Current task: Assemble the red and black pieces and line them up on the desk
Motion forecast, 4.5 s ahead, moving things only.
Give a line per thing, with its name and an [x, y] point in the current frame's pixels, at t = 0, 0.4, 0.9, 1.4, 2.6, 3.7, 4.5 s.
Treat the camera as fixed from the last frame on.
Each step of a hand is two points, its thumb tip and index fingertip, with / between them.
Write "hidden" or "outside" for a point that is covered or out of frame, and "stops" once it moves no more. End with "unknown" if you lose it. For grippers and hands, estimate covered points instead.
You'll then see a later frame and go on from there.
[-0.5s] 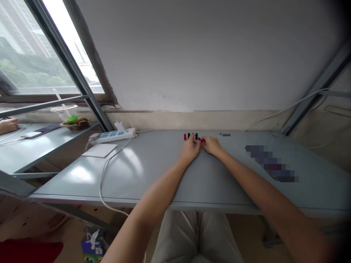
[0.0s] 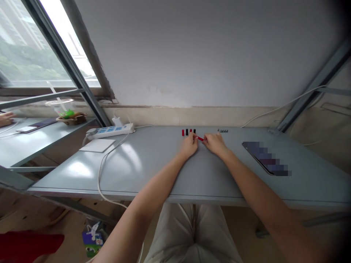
small red piece: [200, 139] [195, 134] [201, 140] [201, 140] [205, 131] stops
small black piece: [195, 131] [195, 131] [195, 131] [195, 131] [195, 131] hidden [200, 137]
left hand: [197, 138]/[197, 138] [191, 133]/[192, 134] [199, 141]/[200, 140] [200, 141]/[200, 141] [200, 143]/[201, 145] [198, 141]/[195, 127] [196, 137]/[198, 136]
right hand: [203, 140]/[204, 141] [205, 141]/[204, 140] [200, 143]/[200, 144] [199, 143]/[199, 144] [204, 134]/[206, 134] [206, 139]/[207, 142] [205, 136]/[205, 139]

